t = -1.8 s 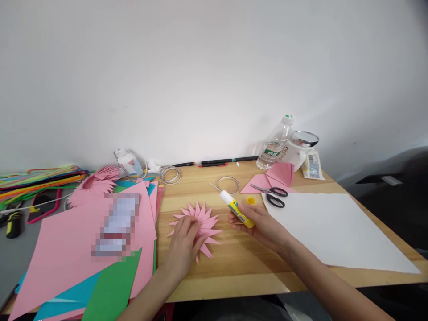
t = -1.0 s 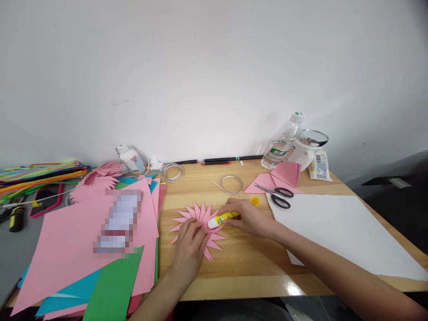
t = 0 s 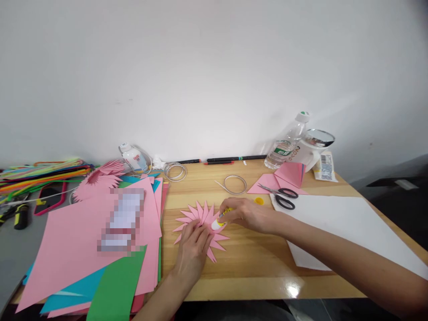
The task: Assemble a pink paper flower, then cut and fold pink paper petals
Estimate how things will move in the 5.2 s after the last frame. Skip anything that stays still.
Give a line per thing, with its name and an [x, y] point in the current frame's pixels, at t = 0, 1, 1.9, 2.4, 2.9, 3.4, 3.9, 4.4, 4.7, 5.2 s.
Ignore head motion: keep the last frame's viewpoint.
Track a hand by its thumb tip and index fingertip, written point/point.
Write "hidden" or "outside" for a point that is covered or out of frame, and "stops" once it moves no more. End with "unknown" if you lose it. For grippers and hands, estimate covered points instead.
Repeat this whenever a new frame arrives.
pink paper flower: [201, 229] [202, 228] [202, 230] [202, 230] [202, 230] [202, 230] [202, 230] [202, 230] [204, 230] [214, 238]
yellow glue stick: [223, 219] [240, 212] [227, 225] [228, 238] [226, 232] [229, 231] [261, 164] [255, 166] stops
left hand: [210, 234]/[215, 232] [215, 230]/[209, 213] [235, 222]/[203, 200] [235, 236]/[209, 193] [242, 236]/[212, 192] [247, 235]/[200, 191] [203, 256]/[200, 210] [192, 228]/[182, 203] [197, 229]/[174, 202] [190, 231]/[171, 211]
right hand: [226, 221]/[216, 226] [241, 211]/[228, 218] [221, 244]/[220, 230] [233, 271]/[221, 237] [218, 263]/[220, 236] [218, 250]/[222, 235] [255, 174]/[260, 171] [261, 182]/[263, 181] [226, 236]/[229, 219] [222, 231]/[221, 213]

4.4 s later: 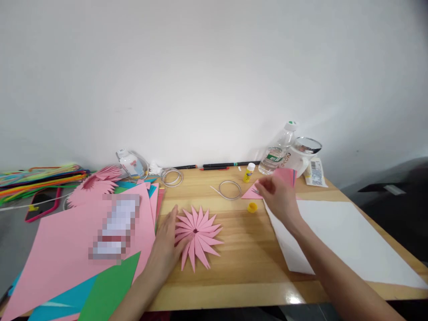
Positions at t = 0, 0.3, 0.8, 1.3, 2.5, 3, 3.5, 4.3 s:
pink paper flower: [196, 234] [196, 234] [205, 238] [205, 238] [207, 240] [211, 240] [214, 246] [214, 245]
left hand: [187, 233]/[177, 208] [191, 234]/[169, 207] [183, 236]/[166, 216] [202, 227]/[201, 221] [209, 230]/[206, 227] [211, 231]/[207, 229] [212, 237]/[210, 234] [216, 236]/[210, 233]
right hand: [254, 187]/[256, 186] [219, 241]/[223, 224] [215, 236]/[214, 218] [211, 226]/[213, 222] [207, 227]/[213, 224] [211, 226]/[213, 223] [210, 229]/[218, 228] [211, 235]/[219, 228]

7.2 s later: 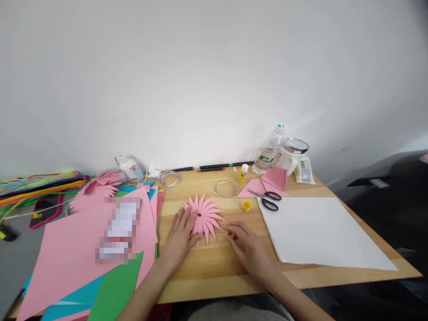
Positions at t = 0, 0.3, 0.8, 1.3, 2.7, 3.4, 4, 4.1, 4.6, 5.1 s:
pink paper flower: [201, 217] [209, 219] [209, 219] [212, 220] [218, 227] stops
left hand: [199, 232]/[197, 212] [187, 231]/[181, 216] [197, 243]/[194, 228] [196, 231]/[191, 213] [215, 214]/[209, 214] [216, 214]/[210, 217] [216, 216]/[210, 218] [215, 216]/[209, 218] [216, 217]/[209, 220] [214, 213]/[210, 217]
right hand: [229, 237]/[223, 231] [242, 250]/[235, 248] [262, 250]/[256, 244] [237, 244]/[236, 224] [222, 207]/[221, 206] [222, 213]/[217, 203] [219, 216]/[216, 208] [219, 217]/[217, 211] [218, 218]/[220, 217] [219, 214]/[218, 214]

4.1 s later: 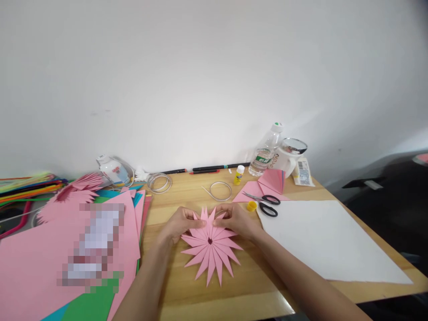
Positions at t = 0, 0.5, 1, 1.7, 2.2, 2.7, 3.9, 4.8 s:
pink paper flower: [210, 243] [210, 245] [210, 243] [209, 243] [207, 247] [207, 247] [207, 248] [209, 233]
left hand: [208, 226]/[201, 228] [209, 228]/[201, 230] [207, 222]/[202, 227] [207, 227]/[202, 225] [208, 229]/[204, 225] [207, 230]/[204, 225] [206, 235]/[202, 220] [206, 218]/[200, 213]
right hand: [212, 227]/[210, 219] [211, 228]/[214, 226] [212, 223]/[211, 223] [215, 223]/[213, 226] [214, 233]/[212, 236] [214, 230]/[215, 237] [215, 239]/[211, 239] [218, 221]/[216, 210]

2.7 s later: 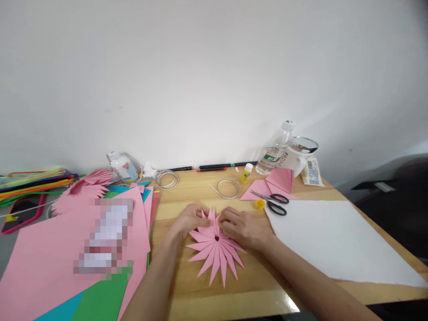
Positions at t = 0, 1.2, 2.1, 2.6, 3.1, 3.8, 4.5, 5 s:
pink paper flower: [217, 242] [216, 242] [218, 228] [222, 210] [221, 216] [220, 240] [226, 247] [226, 246]
left hand: [216, 225]/[212, 220] [214, 231]/[210, 216] [215, 214]/[208, 209] [214, 209]/[213, 207] [208, 197]/[210, 207] [217, 212]/[213, 220] [224, 213]/[215, 224] [226, 215]/[211, 224]
right hand: [223, 225]/[224, 232] [224, 234]/[220, 234] [227, 217]/[224, 206] [233, 209]/[231, 204] [231, 217]/[225, 208] [234, 204]/[228, 202] [224, 212]/[224, 217] [223, 213]/[227, 219]

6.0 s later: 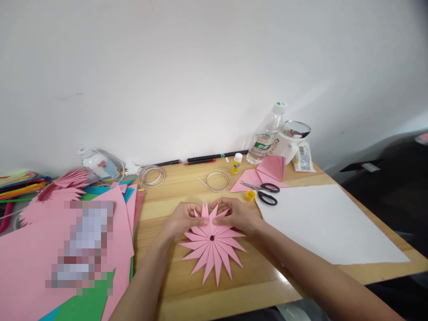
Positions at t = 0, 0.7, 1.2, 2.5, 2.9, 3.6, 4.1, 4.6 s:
pink paper flower: [212, 241] [209, 237] [200, 206] [197, 191] [263, 153] [193, 190] [200, 192] [187, 175]
left hand: [211, 223]/[204, 220] [206, 212]/[201, 208] [193, 203]/[191, 202] [190, 199]/[191, 195] [169, 187]/[176, 185] [168, 193]/[180, 187] [186, 198]/[186, 193] [131, 186]/[155, 178]
right hand: [214, 225]/[210, 209] [211, 220]/[212, 208] [215, 209]/[214, 199] [218, 201]/[213, 192] [257, 173]/[255, 177] [201, 214]/[208, 217] [214, 196]/[209, 197] [209, 211]/[203, 209]

